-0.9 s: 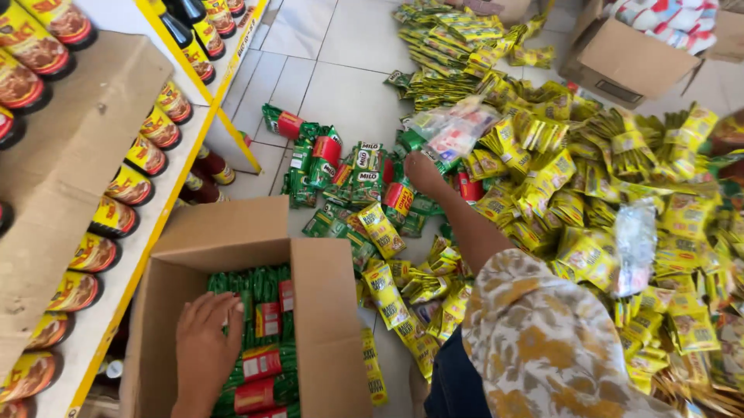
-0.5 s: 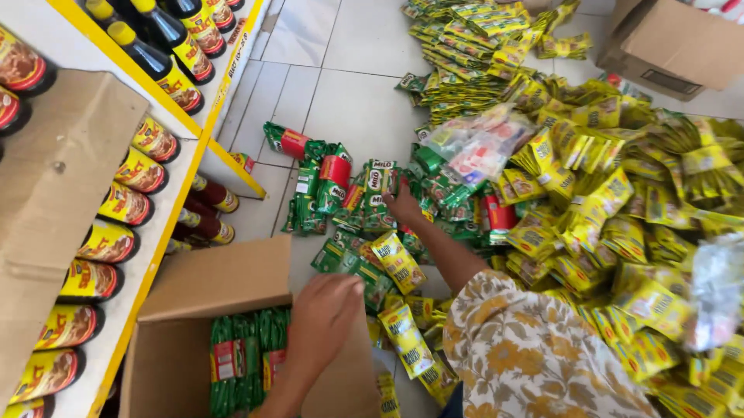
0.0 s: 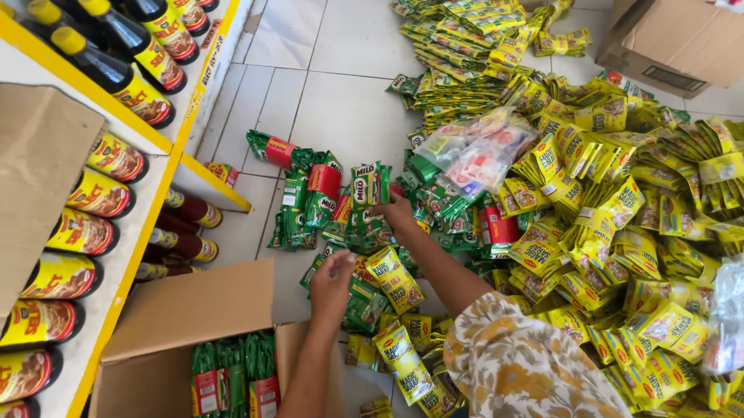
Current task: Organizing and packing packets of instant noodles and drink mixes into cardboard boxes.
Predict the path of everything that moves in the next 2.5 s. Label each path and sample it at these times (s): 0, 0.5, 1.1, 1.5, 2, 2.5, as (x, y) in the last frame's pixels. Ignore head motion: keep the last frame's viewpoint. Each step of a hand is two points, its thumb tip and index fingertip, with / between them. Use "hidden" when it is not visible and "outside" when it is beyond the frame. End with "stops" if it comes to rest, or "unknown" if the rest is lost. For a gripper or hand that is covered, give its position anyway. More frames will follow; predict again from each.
green Milo sachet bundle with white logos: (370, 200) (355, 232) (333, 229) (338, 231) (341, 234) (273, 285)
green Milo sachet bundle with red and yellow band: (406, 228) (406, 228) (404, 220) (395, 226) (406, 258) (460, 270)
left hand: (353, 261)/(350, 254) (380, 273)/(367, 245) (363, 258)/(351, 245) (366, 258)/(356, 246) (365, 260)/(358, 248) (286, 331)/(284, 309)
right hand: (370, 211)/(374, 195) (391, 239)/(375, 208) (398, 219)/(434, 212) (391, 217)/(411, 212) (405, 247)/(394, 253) (466, 253)/(460, 231)

